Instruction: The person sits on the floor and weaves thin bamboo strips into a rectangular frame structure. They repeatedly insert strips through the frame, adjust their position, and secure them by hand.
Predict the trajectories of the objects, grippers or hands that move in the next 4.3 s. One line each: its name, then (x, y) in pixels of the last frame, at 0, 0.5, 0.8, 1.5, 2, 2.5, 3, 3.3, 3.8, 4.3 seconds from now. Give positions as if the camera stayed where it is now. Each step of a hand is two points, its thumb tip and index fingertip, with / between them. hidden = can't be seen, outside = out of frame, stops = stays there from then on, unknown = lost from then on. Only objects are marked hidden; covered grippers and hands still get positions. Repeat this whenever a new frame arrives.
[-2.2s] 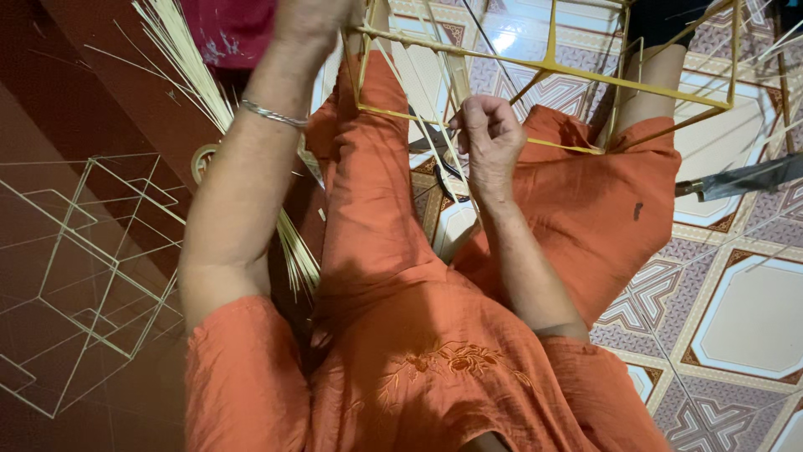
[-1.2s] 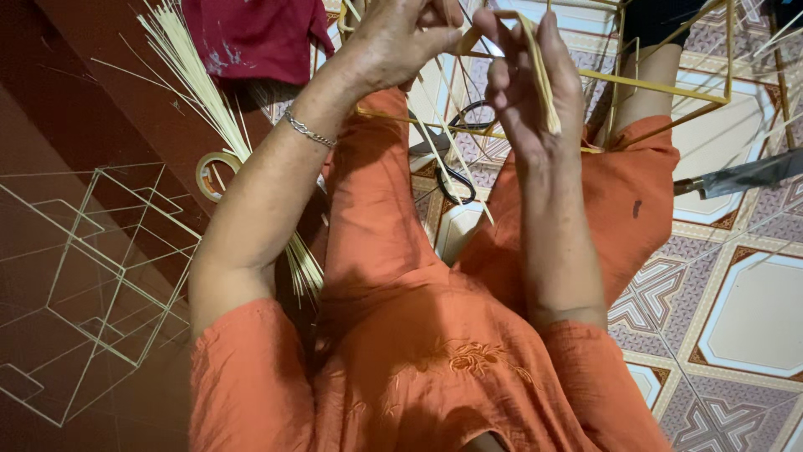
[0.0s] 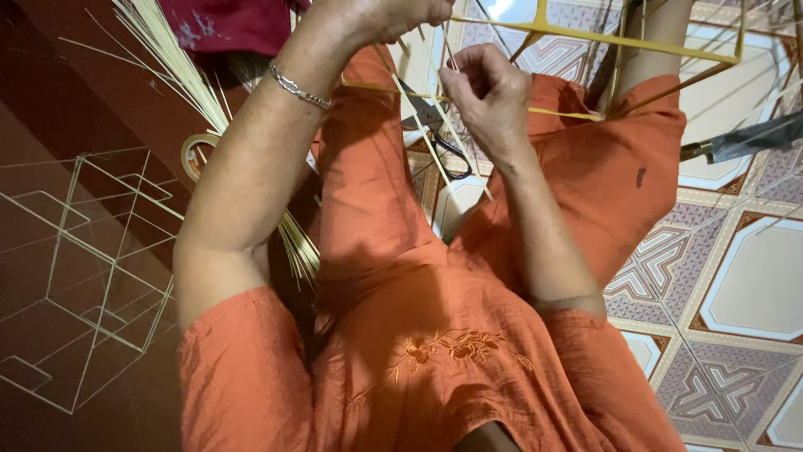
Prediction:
yellow rectangular bamboo frame: (541, 28) (542, 29) (547, 26) (547, 26) (539, 27) (541, 33) (543, 27) (546, 26) (546, 24) (491, 35)
flat pale binding strip: (449, 56) (440, 56) (432, 81) (453, 51) (459, 18) (488, 5) (470, 33) outside (473, 36) hidden
thin bamboo stick: hidden (448, 114) (466, 156) (449, 39) (459, 86) (460, 99) (459, 103) (463, 104) (460, 116) hidden
right hand: (446, 70)/(457, 68) (448, 59)/(467, 56) (451, 57)/(449, 53) (444, 67)/(459, 54) (464, 12)/(498, 23) outside (489, 40)/(494, 34) outside (485, 47)/(488, 40) (471, 62)/(463, 54)

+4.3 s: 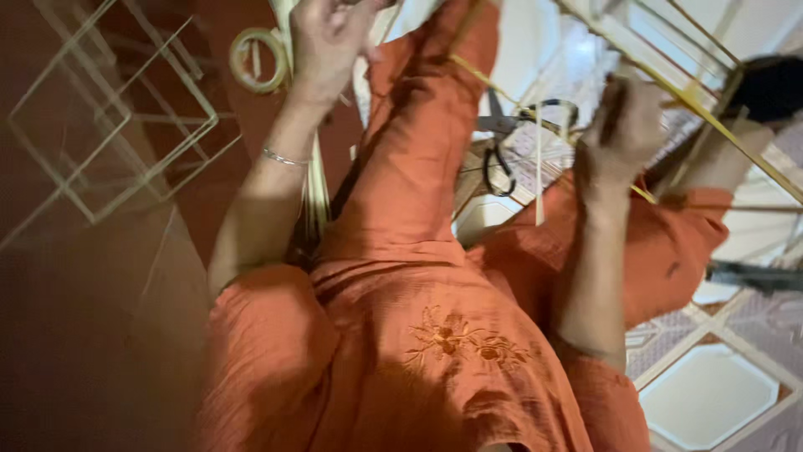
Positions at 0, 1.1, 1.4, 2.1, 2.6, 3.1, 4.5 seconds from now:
yellow rectangular bamboo frame: (652, 75) (651, 67) (657, 74) (658, 73) (664, 74) (661, 80) (687, 97)
tied bundle of thin bamboo sticks: (301, 107) (307, 58) (415, 35) (457, 8) stops
thin bamboo stick: hidden hidden hidden (406, 83) (411, 79) (450, 156) (638, 21)
left hand: (375, 10)/outside (322, 7)/(313, 2) outside (405, 35)/(399, 43) outside/(419, 20) (447, 98)/(447, 87) outside
right hand: (616, 91)/(616, 79) (622, 80)/(620, 93) (624, 80)/(621, 95) (623, 72)/(619, 88) (626, 73)/(619, 91) (619, 72)/(614, 90) (606, 103)/(622, 94)

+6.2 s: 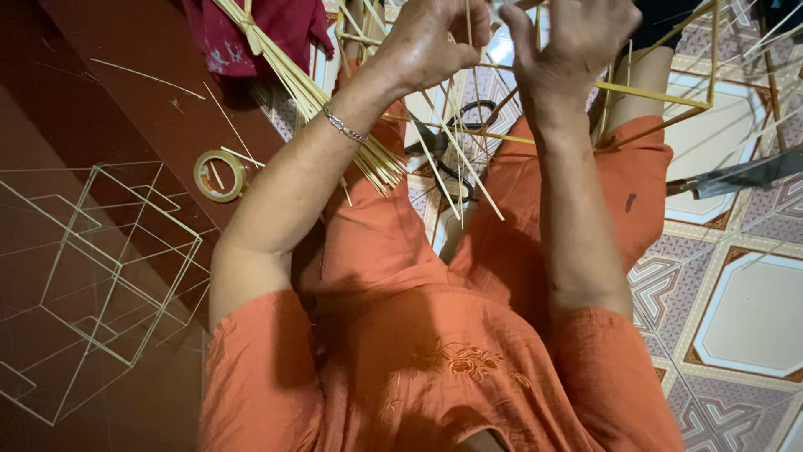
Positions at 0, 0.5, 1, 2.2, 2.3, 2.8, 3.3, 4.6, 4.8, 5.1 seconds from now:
yellow rectangular bamboo frame: (537, 73) (557, 79) (536, 66) (538, 71) (538, 70) (536, 71) (536, 70) (529, 68) stops
flat pale binding strip: (498, 25) (462, 97) (463, 90) (510, 78) (516, 63) (507, 41) (496, 75) (489, 66) hidden hidden
thin bamboo stick: (469, 31) (467, 106) (465, 165) (467, 131) (467, 130) (473, 154) (477, 155) (461, 142) hidden hidden
right hand: (519, 13)/outside (476, 85)/(473, 86) (471, 94)/(482, 91) (505, 86)/(507, 73) (510, 63)/(512, 67) (522, 36)/(536, 28) (504, 87)/(503, 78) (495, 74)/(491, 82) (502, 75)/(494, 85) (512, 68)/(505, 83)

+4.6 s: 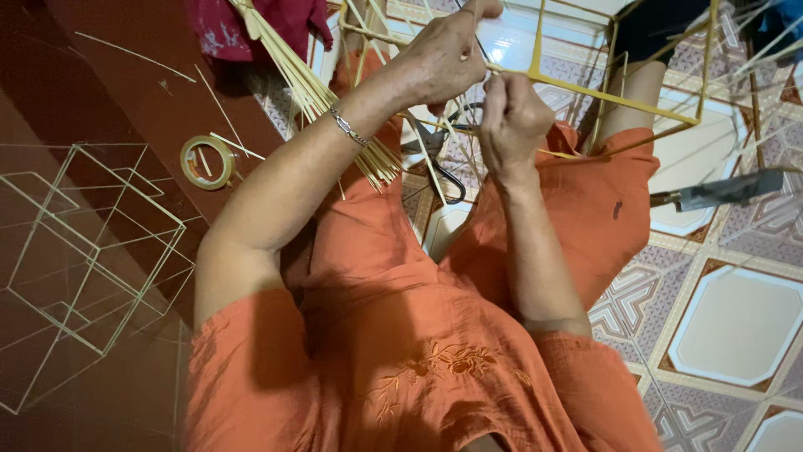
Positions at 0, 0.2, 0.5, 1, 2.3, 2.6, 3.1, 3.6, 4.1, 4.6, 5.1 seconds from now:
flat pale binding strip: (494, 70) hidden hidden hidden hidden hidden hidden (499, 69) (509, 65) (516, 55) (525, 69)
thin bamboo stick: hidden hidden hidden (326, 131) (384, 211) (405, 166) (342, 136) (482, 126) (494, 118) (495, 132) (489, 126)
left hand: (469, 56)/(483, 18) (400, 31)/(391, 1) (284, 89)/(286, 98) (307, 100)/(309, 104) (385, 187)/(392, 182) (448, 258)/(458, 252) (348, 152)/(368, 134) outside/(498, 1) (502, 7)/(490, 31) (503, 49)/(500, 38) (504, 53)/(494, 52)
right hand: (501, 79)/(496, 86) (507, 80)/(498, 89) (518, 74)/(509, 89) (518, 69)/(514, 89) (510, 65)/(508, 86) (501, 66)/(498, 85) (502, 74)/(495, 82) (494, 88)/(497, 83) (520, 73)/(521, 76) (527, 40)/(535, 49) (555, 61)/(544, 64)

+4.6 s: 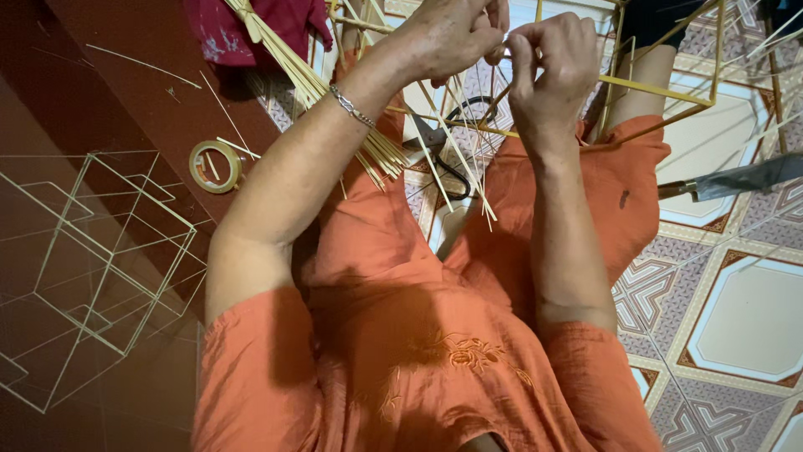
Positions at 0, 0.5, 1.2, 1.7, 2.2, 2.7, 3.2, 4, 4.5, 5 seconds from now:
yellow rectangular bamboo frame: (533, 63) (524, 58) (533, 58) (537, 58) (537, 60) (535, 14) (507, 26) (492, 12) (506, 13) (507, 14)
flat pale binding strip: (504, 48) (514, 62) (511, 37) (514, 38) (513, 40) hidden hidden hidden hidden hidden
thin bamboo stick: (487, 126) (482, 120) (486, 117) (489, 108) (489, 115) hidden hidden hidden hidden hidden
left hand: (491, 43)/(488, 32) (493, 47)/(483, 46) (503, 49)/(498, 35) (502, 47)/(492, 44) (507, 55)/(498, 23) (507, 15)/(513, 2) (308, 63)/(300, 50) (251, 55)/(251, 60) (249, 55)/(248, 59) unknown
right hand: (515, 33)/(522, 41) (543, 53)/(533, 56) (490, 73)/(489, 75) (492, 76)/(491, 67) (505, 52)/(517, 13) (515, 50)/(521, 46) (539, 40)/(540, 33) (532, 28)/(530, 29) (539, 25)/(537, 27) (537, 20)/(537, 26)

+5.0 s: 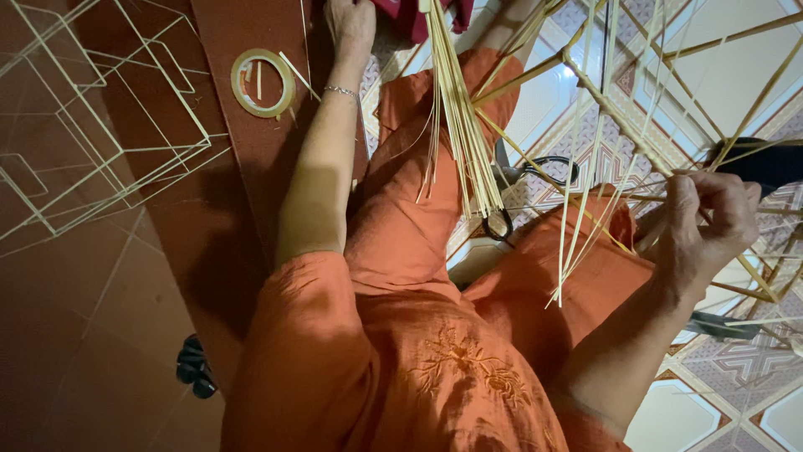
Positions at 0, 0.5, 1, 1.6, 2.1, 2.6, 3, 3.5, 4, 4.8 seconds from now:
flat yellowish bamboo strip: hidden (369, 39) (372, 111) (360, 167) (350, 152) (340, 136) (340, 136) (340, 136) (340, 136) hidden
long narrow bamboo strip: hidden hidden hidden hidden hidden (368, 48) (364, 117) (353, 135) hidden hidden
tied bundle of flat strips: hidden hidden hidden hidden hidden hidden hidden hidden (365, 56) (355, 94)
right hand: (682, 186)/(679, 190) (675, 191)/(672, 191) (676, 189)/(675, 193) (674, 192)/(674, 191) (668, 191)/(669, 192) (667, 190)/(669, 190) (675, 184)/(677, 185) (664, 180)/(666, 176) (663, 175)/(667, 170) (671, 170)/(675, 169)

